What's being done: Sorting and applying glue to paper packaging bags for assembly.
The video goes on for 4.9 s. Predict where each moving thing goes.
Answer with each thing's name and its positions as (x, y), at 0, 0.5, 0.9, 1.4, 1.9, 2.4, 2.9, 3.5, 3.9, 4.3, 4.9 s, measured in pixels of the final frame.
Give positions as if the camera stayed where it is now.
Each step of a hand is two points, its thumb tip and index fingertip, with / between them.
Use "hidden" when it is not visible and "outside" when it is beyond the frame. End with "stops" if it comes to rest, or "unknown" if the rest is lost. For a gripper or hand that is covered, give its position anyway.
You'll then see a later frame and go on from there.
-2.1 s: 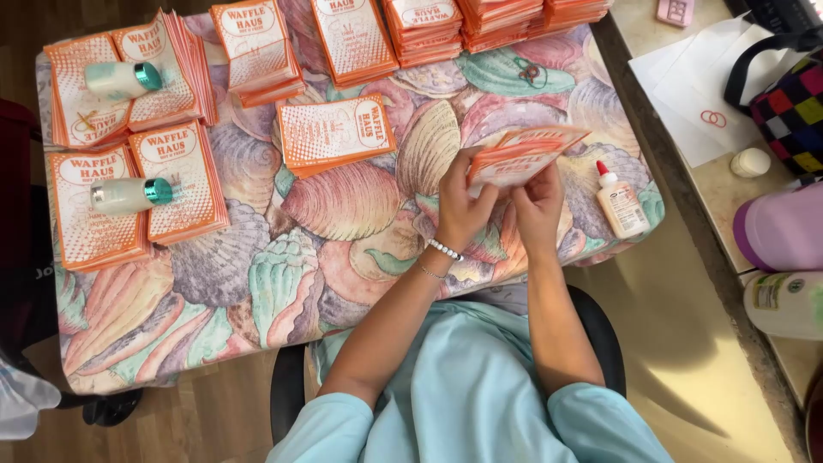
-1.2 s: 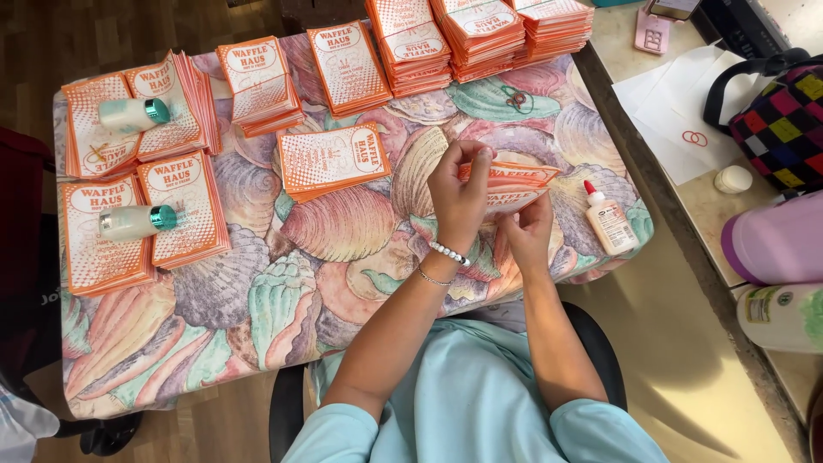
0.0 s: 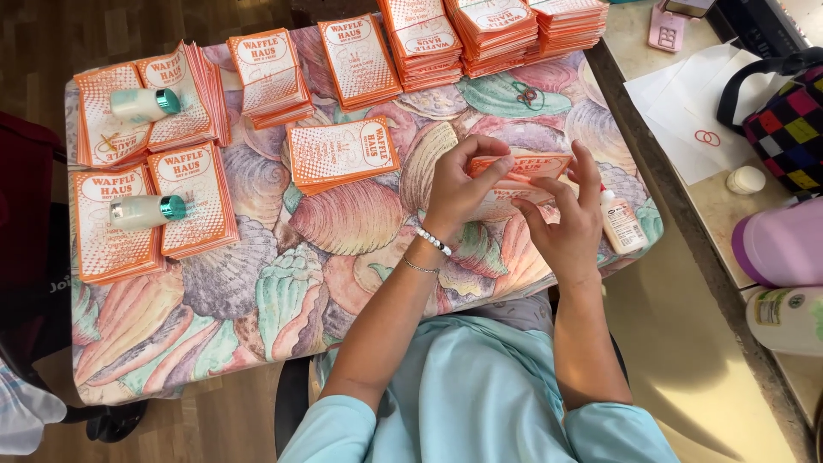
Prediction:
stack of orange and white paper bags: (518, 181) (509, 189) (510, 189) (513, 192) (510, 191) (508, 192) (514, 195) (540, 189) (513, 204) (498, 206) (489, 176)
left hand: (513, 160)/(508, 148) (485, 142)/(482, 131) (495, 165)/(484, 138) (464, 154)/(479, 148) (459, 178)/(493, 179) (488, 197)/(480, 192) (488, 219)/(483, 194) (481, 221)/(479, 212) (456, 212)/(458, 207) (469, 210)/(447, 179) (415, 170)/(414, 158)
right hand: (514, 194)/(535, 180) (565, 232)/(580, 236) (545, 177)/(564, 181) (551, 178)/(568, 164) (505, 208)/(526, 173) (490, 216)/(502, 190) (502, 220)/(506, 199) (510, 215)/(525, 189) (540, 214)/(602, 161) (527, 218)/(541, 178) (522, 176)/(537, 145)

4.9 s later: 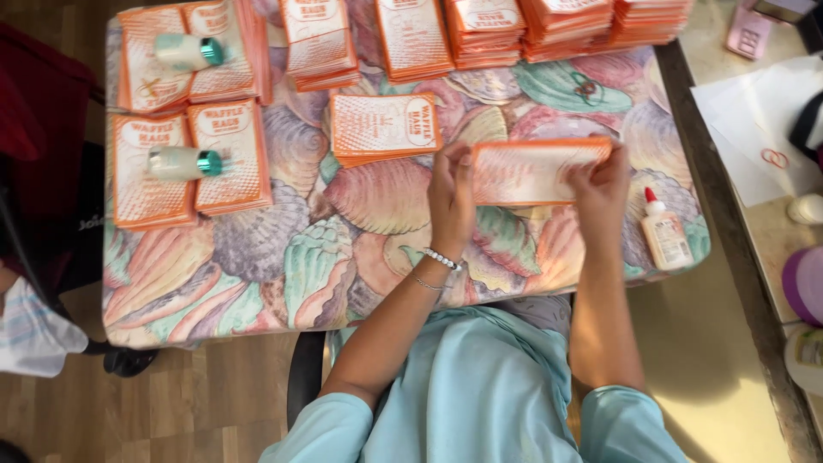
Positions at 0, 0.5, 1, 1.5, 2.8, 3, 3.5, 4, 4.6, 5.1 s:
stack of orange and white paper bags: (539, 171) (526, 110) stops
Waffle Haus paper bag: hidden hidden hidden hidden hidden hidden hidden (427, 180) (417, 185) (378, 212)
Waffle Haus paper bag: hidden hidden hidden hidden hidden hidden hidden (411, 158) (386, 185) (367, 207)
left hand: (465, 156)/(464, 142) (375, 168)/(369, 94) (377, 166)/(380, 83) (377, 165)/(385, 79) (367, 164)/(342, 79) (368, 159)/(353, 92) (367, 143)/(364, 144) (424, 217)/(396, 179) (393, 197)/(380, 184) (367, 232)/(353, 218)
right hand: (571, 175)/(593, 144) (560, 107)/(562, 96) (548, 131)/(572, 106) (419, 156)/(400, 136) (431, 112)/(433, 120) (452, 103)/(450, 113) (540, 163)/(520, 169) (558, 250)/(546, 216) (495, 274)/(491, 261) (489, 230)/(554, 183)

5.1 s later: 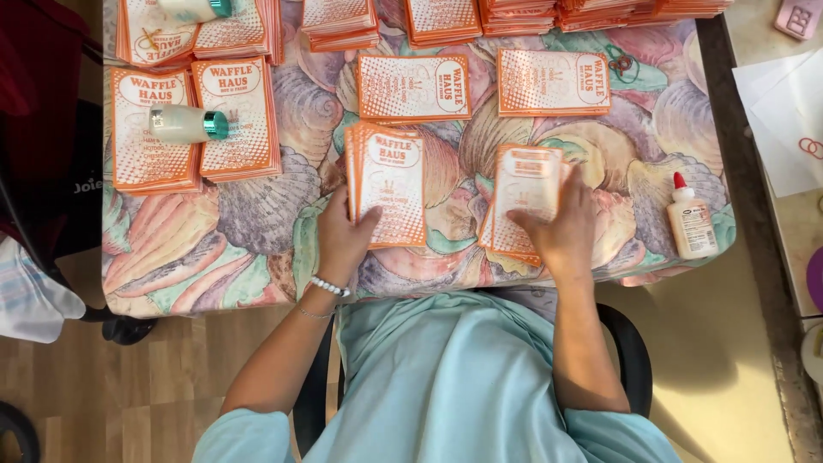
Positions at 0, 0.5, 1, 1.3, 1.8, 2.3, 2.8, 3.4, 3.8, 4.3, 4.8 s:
Waffle Haus paper bag: (527, 199) (497, 200) (540, 188) (554, 197) stops
Waffle Haus paper bag: (504, 225) (504, 225) (504, 225) (504, 225) (504, 225) (504, 225) (504, 225) (482, 208) stops
Waffle Haus paper bag: (392, 189) (383, 201) (403, 204) (408, 208) (418, 209) (415, 210) (417, 209) (435, 214) stops
Waffle Haus paper bag: (379, 183) (368, 196) (381, 196) (383, 200) (375, 207) (363, 220) (377, 227) stops
Waffle Haus paper bag: hidden hidden (367, 191) (367, 196) (349, 212) (332, 228) (269, 235) (302, 231) stops
Waffle Haus paper bag: hidden hidden (354, 190) (356, 193) (341, 211) (314, 227) (224, 243) (232, 242) (297, 112) (411, 85) (399, 89)
left hand: (379, 210)/(365, 195) (369, 221)/(348, 198) (389, 226)/(368, 205) (379, 214)/(368, 207) (363, 238)/(337, 223) (330, 257)/(312, 236) (239, 274)/(215, 250) (239, 272)/(212, 255) (268, 130)/(261, 106) (406, 67)/(406, 35) (520, 137)/(544, 59)
right hand: (506, 213)/(578, 166) (501, 202)/(523, 163) (553, 186)/(569, 153) (434, 230)/(451, 184) (426, 252)/(430, 211) (370, 281)/(367, 249) (397, 245)/(398, 216) (427, 249)/(434, 216) (472, 237)/(474, 205) (560, 230)/(586, 200) (601, 162)/(626, 135)

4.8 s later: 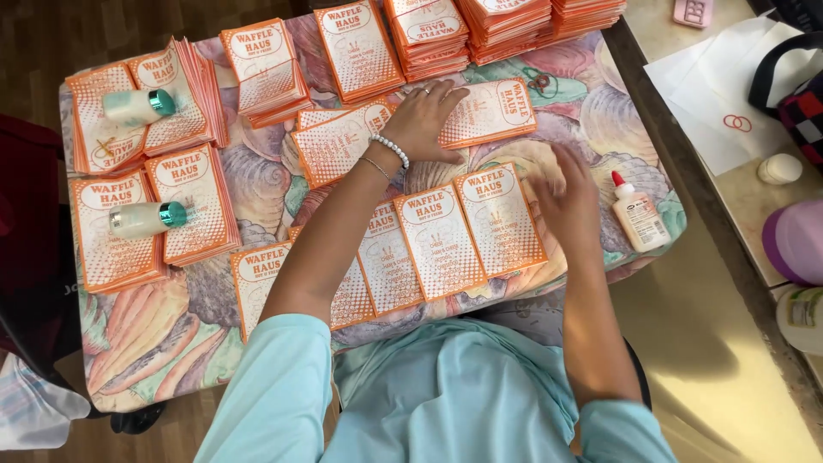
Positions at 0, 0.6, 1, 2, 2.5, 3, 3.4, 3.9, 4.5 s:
stack of orange and white paper bags: (485, 113) (485, 113) (485, 110) (488, 92) (487, 110) (482, 105) (477, 112) (480, 105) (474, 102)
left hand: (462, 164)/(466, 91) (457, 155)/(455, 75) (458, 154)/(461, 71) (451, 77)/(451, 78) (456, 91)/(446, 93) (447, 86)/(443, 89) (469, 141)/(457, 82) (454, 150)/(457, 64) (454, 147)/(459, 58)
right hand: (534, 175)/(552, 146) (510, 133)/(503, 133) (503, 96)/(516, 72) (511, 65)/(521, 39) (487, 80)/(500, 79) (525, 59)/(527, 67) (515, 82)/(523, 61) (519, 132)/(527, 83) (531, 161)/(554, 125)

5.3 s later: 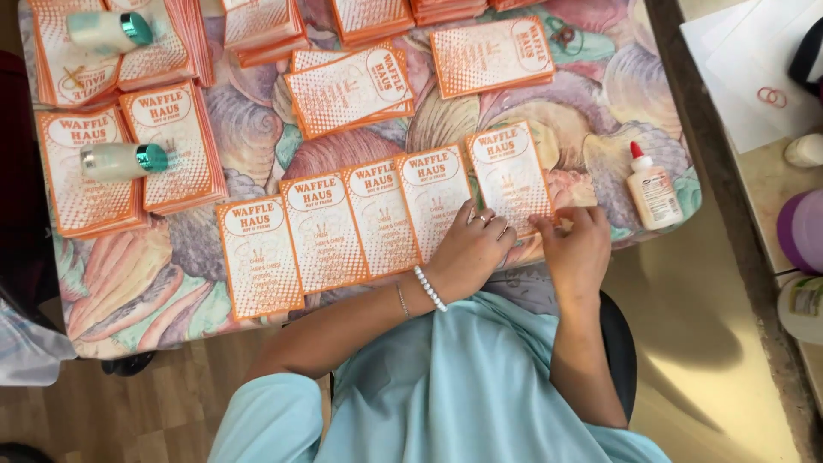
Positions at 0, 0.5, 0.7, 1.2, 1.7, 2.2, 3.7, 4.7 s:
white glue bottle with red tip: (652, 192) (652, 192) (652, 192) (652, 192) (652, 192) (671, 182) (520, 224) (514, 225)
left hand: (513, 247)/(506, 233) (518, 229)/(502, 201) (475, 210)/(456, 169) (461, 229)/(468, 205) (452, 262)/(465, 233) (449, 271)/(457, 241) stops
right hand: (535, 221)/(561, 216) (548, 210)/(555, 209) (471, 258)/(481, 230) (526, 211)/(523, 194) (579, 184)/(613, 166) (663, 198)/(685, 188) (513, 226)/(532, 209) (506, 226)/(527, 211)

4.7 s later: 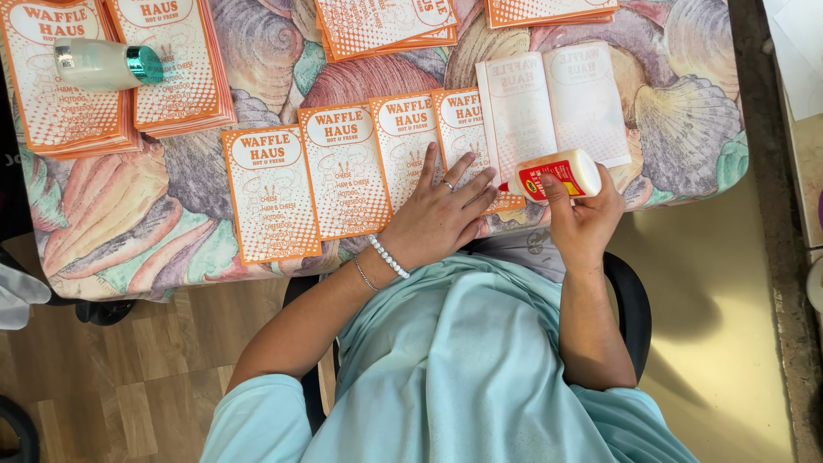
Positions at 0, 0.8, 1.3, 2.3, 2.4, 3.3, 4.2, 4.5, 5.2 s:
white glue bottle with red tip: (556, 177) (609, 169) (645, 167) (731, 166) (666, 170) (548, 135) (525, 45) (518, 17) (737, 123)
left hand: (486, 220)/(496, 192) (485, 219)/(495, 193) (483, 226)/(492, 195) (481, 228)/(489, 193) (482, 228)/(489, 194) (481, 218)/(490, 191) (482, 226)/(484, 190) (480, 223)/(484, 191) (484, 149)/(486, 124)
right hand: (546, 178)/(570, 163) (599, 163)/(617, 157) (643, 156)/(659, 160) (738, 152)/(755, 157) (673, 159)/(689, 166) (546, 131)/(566, 117) (522, 39)/(537, 42) (515, 10)/(537, 22) (746, 129)/(774, 133)

